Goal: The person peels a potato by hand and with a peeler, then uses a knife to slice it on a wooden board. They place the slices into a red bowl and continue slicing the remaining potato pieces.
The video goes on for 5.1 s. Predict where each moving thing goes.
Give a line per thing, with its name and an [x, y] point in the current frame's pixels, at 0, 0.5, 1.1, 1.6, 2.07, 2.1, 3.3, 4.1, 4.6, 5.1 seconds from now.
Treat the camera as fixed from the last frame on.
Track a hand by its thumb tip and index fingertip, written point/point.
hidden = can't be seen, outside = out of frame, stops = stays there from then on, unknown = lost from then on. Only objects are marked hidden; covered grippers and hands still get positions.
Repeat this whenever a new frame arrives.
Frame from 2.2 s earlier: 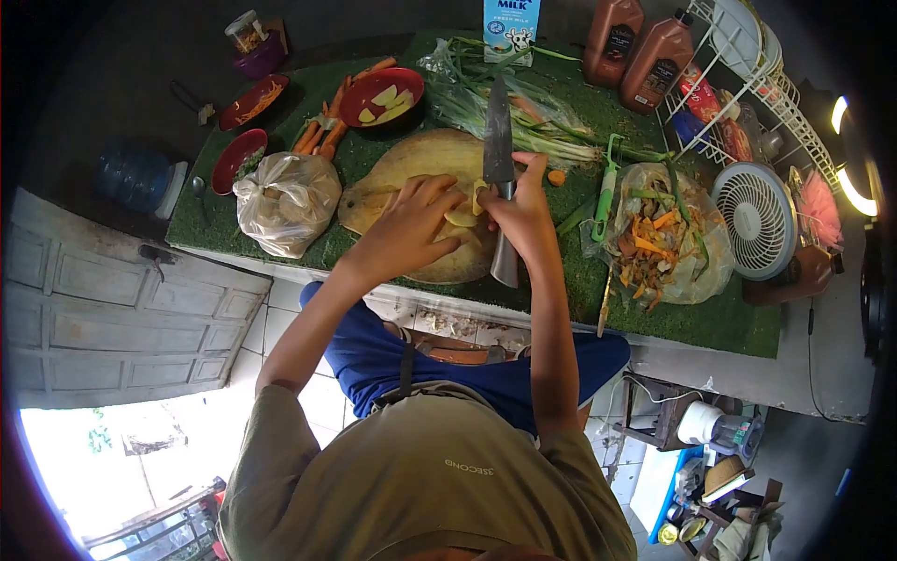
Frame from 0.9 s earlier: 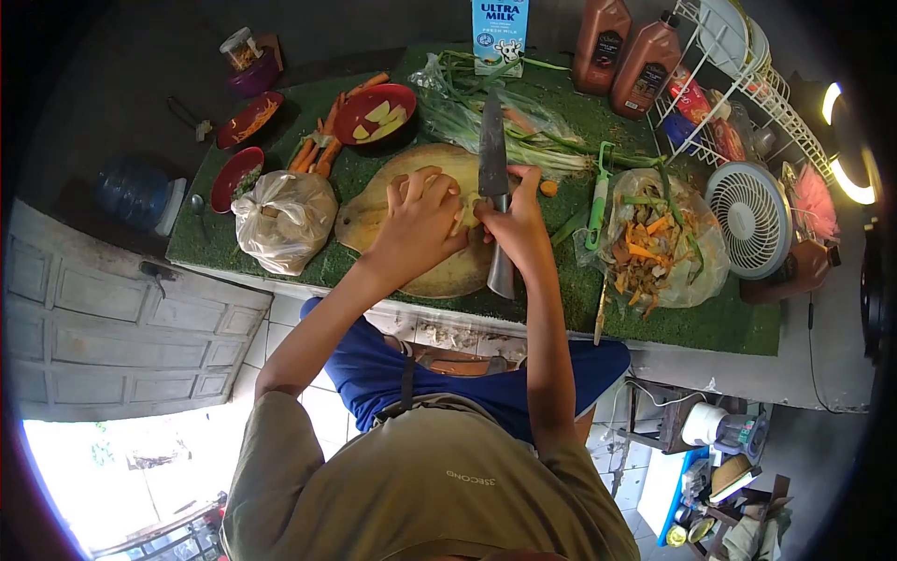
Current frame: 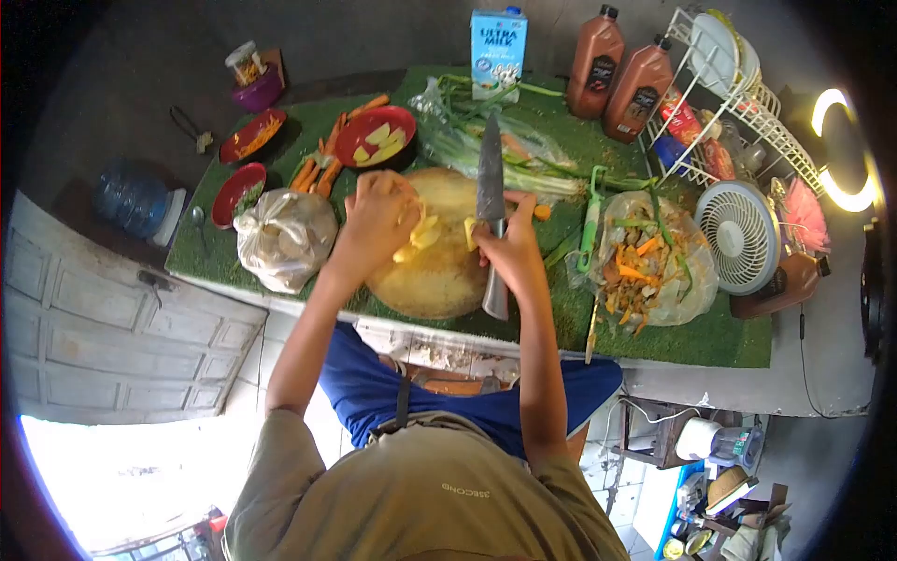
bunch of yellow potato slices: [419, 234] [422, 228] [427, 238] [425, 247] [423, 254] [424, 255] [431, 275] hidden hidden hidden
left hand: [419, 214]/[413, 200] [421, 228]/[420, 212] [437, 245]/[435, 209] [433, 289]/[424, 244] [437, 274]/[429, 230] [438, 272]/[429, 230] [440, 294]/[431, 251] [430, 321]/[406, 310] [394, 232]/[384, 235] [408, 328]/[398, 292]

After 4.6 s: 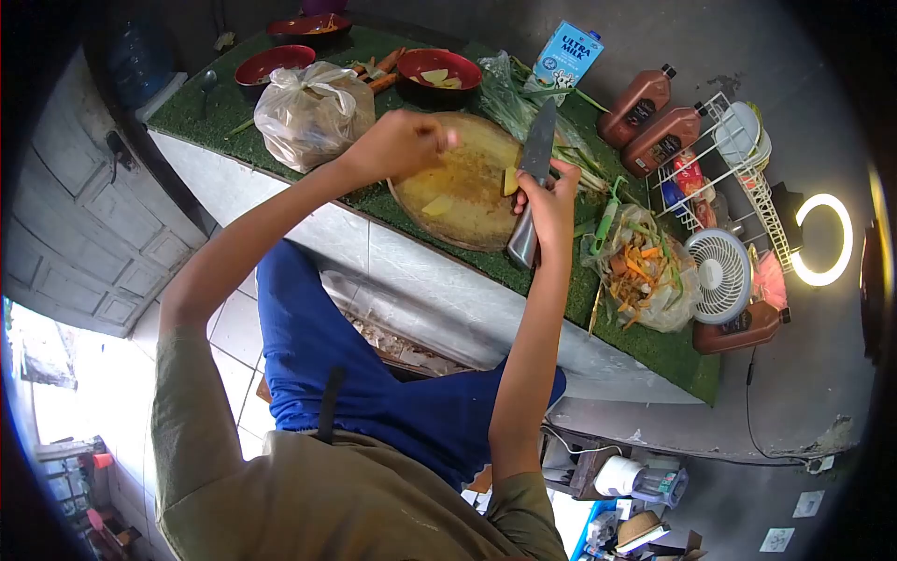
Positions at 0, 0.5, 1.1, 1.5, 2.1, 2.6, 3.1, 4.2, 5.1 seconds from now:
large steel kitchen knife: [534, 180] [531, 181] [534, 177] [530, 174] [536, 176] [536, 174] [513, 195] [494, 193] [498, 191]
peeled potato chunk: [510, 181] [507, 182] [509, 181] [507, 180] [510, 165] [506, 168] [485, 182] stops
left hand: [457, 141]/[432, 146] [432, 242]/[428, 205] [463, 53]/[450, 47] [473, 27]/[457, 36] [513, 174]/[500, 163] [494, 171]/[520, 149] [483, 191]/[488, 170] [485, 184]/[483, 169] [487, 184]/[488, 169]
right hand: [519, 171]/[548, 164] [519, 172]/[547, 164] [520, 171]/[546, 166] [518, 169]/[543, 163] [530, 172]/[556, 162] [536, 171]/[552, 161] [510, 197]/[531, 189] [491, 198]/[509, 180] [497, 193]/[514, 178]

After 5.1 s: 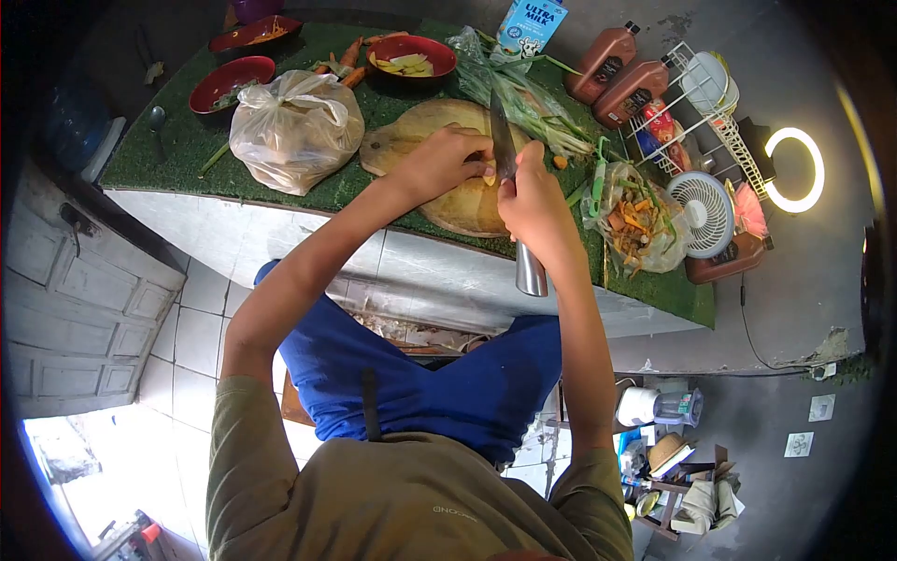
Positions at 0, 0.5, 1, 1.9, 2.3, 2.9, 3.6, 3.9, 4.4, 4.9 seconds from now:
right hand: [507, 180]/[520, 163] [508, 178]/[518, 163] [505, 181]/[516, 166] [504, 179]/[515, 163] [506, 179]/[517, 163] [504, 180]/[517, 164] [494, 181]/[508, 166] [504, 173]/[518, 158] [499, 181]/[512, 160] [489, 178]/[503, 161]

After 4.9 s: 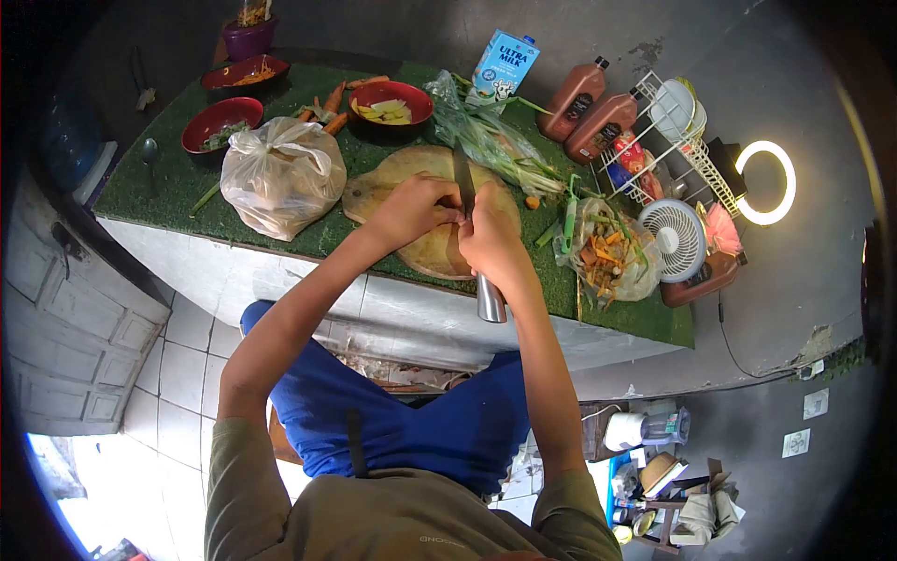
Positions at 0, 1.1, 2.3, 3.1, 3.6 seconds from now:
large steel kitchen knife: [469, 216] [508, 221] [526, 215] [554, 230] [553, 236]
left hand: [458, 218]/[455, 206] [453, 174]/[463, 179] [467, 160]/[473, 170] [490, 233]/[478, 199] [487, 281]/[485, 230]
right hand: [463, 223]/[476, 207] [511, 216]/[519, 209] [528, 213]/[540, 210] [560, 233]/[557, 213] [561, 236]/[556, 217]

